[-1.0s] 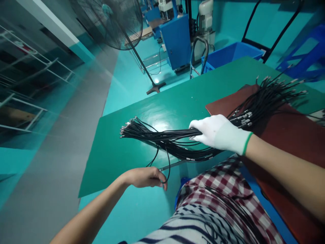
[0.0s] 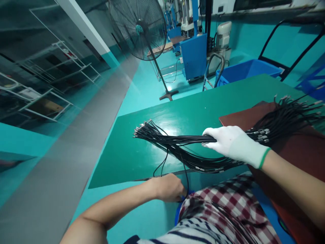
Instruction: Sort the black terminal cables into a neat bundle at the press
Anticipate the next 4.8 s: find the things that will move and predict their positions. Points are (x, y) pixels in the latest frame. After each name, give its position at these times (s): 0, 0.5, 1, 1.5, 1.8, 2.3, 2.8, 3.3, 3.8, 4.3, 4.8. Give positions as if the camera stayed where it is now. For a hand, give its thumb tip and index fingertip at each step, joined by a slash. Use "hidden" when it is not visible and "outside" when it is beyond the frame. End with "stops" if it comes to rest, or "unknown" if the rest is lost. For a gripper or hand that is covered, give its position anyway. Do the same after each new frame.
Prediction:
bundle of black terminal cables: (206, 150) (206, 151) (207, 150) (213, 164) (213, 164) (211, 165) (218, 167) (226, 180) (253, 212) outside outside
single black terminal cable: (185, 195) (197, 185) (212, 214) (278, 218) (292, 121) hidden hidden hidden hidden hidden hidden
left hand: (184, 203)/(191, 206) (194, 161)/(197, 166) (212, 226)/(200, 218) (276, 229)/(263, 230) (290, 129)/(280, 137) (203, 174)/(212, 153) (201, 170)/(210, 166) (181, 167)/(195, 170) (195, 156)/(200, 160) outside unknown
right hand: (204, 143)/(206, 138) (204, 143)/(206, 139) (204, 142)/(205, 137) (259, 150)/(235, 144) outside/(321, 134) (297, 189)/(281, 180) (272, 130)/(257, 134) outside unknown

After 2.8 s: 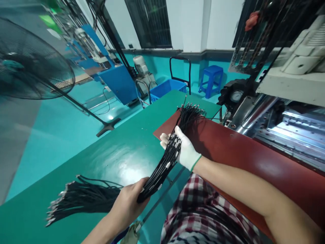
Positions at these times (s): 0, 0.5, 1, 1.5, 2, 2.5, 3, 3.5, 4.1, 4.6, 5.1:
bundle of black terminal cables: (155, 180) (167, 185) (186, 195) (251, 203) (274, 199) (287, 194) (281, 194) (269, 190) (287, 188) (287, 187) (293, 185)
left hand: (146, 193)/(151, 183) (133, 204)/(148, 195) (143, 181)/(151, 180) (219, 184)/(229, 171) (322, 206)/(310, 191) (315, 189)/(312, 177) (319, 191)/(317, 180) (311, 190)/(306, 179) (317, 180)/(315, 184) (314, 174)/(305, 172) (306, 167)/(303, 168)
right hand: (176, 128)/(171, 135) (190, 107)/(189, 106) (273, 169)/(271, 168) (299, 191)/(281, 182) outside outside (310, 193)/(305, 196) outside outside/(324, 165) outside outside

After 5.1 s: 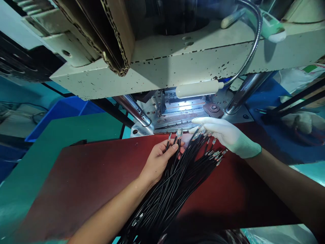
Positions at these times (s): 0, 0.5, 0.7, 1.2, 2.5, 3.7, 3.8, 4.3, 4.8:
bundle of black terminal cables: (168, 188) (173, 186) (175, 184) (176, 184) (172, 183) stops
left hand: (181, 145)/(184, 144) (184, 149)/(182, 143) (188, 152)/(182, 149) (182, 145)/(178, 148) (188, 147)/(182, 150) (185, 143)/(185, 156) (186, 144)/(185, 156) (189, 147)/(181, 152) (185, 143)/(184, 149)
right hand: (205, 126)/(193, 122) (205, 124)/(195, 125) (205, 122)/(194, 124) (208, 122)/(198, 124) (204, 129)/(198, 125) (201, 127)/(198, 125) (201, 127)/(198, 125) (200, 127)/(197, 126) (207, 122)/(201, 130)

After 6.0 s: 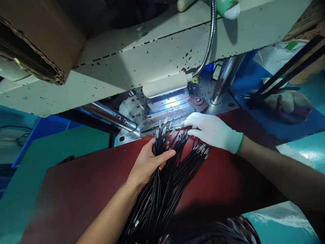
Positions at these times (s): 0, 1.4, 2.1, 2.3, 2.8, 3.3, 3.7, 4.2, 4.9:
left hand: (177, 149)/(168, 145) (178, 155)/(172, 150) (173, 151)/(169, 149) (176, 154)/(173, 148) (176, 152)/(177, 154) (176, 151)/(179, 155) (175, 151)/(177, 155) (182, 158)/(177, 152) (180, 159)/(175, 155)
right hand: (189, 129)/(185, 129) (186, 123)/(184, 128) (189, 129)/(185, 129) (187, 131)/(183, 130) (188, 120)/(182, 121) (182, 126)/(181, 128) (203, 129)/(195, 130) (197, 147)/(196, 148) (192, 128)/(189, 135)

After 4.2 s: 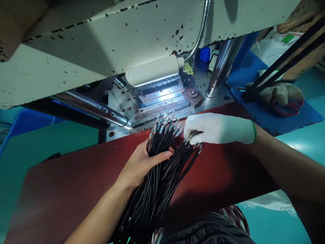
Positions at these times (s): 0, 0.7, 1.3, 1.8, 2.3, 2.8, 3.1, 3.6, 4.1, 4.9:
left hand: (174, 153)/(170, 147) (172, 154)/(168, 150) (171, 152)/(167, 149) (171, 152)/(166, 150) (170, 153)/(170, 150) (176, 156)/(171, 155) (179, 157)/(176, 154) (175, 156)/(170, 156) (171, 154)/(169, 155) (171, 153)/(166, 154)
right hand: (191, 142)/(189, 142) (186, 121)/(182, 129) (189, 139)/(185, 139) (191, 142)/(183, 141) (186, 139)/(180, 142) (195, 127)/(191, 125) (196, 130)/(192, 133) (191, 136)/(184, 132) (186, 146)/(180, 142) (186, 139)/(184, 141)

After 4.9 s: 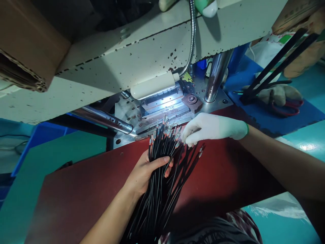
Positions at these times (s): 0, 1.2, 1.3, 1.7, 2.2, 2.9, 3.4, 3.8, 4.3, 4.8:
left hand: (173, 157)/(169, 159) (174, 161)/(177, 157) (174, 161)/(178, 162) (174, 159)/(175, 163) (173, 158)/(172, 155) (173, 158)/(171, 158) (173, 157)/(172, 154) (175, 160)/(176, 154) stops
right hand: (186, 144)/(185, 145) (185, 143)/(178, 143) (185, 144)/(178, 142) (181, 142)/(176, 143) (198, 136)/(196, 135) (189, 125)/(185, 125) (194, 131)/(194, 132) (185, 138)/(183, 138) (184, 137)/(181, 133) (179, 141)/(178, 138)

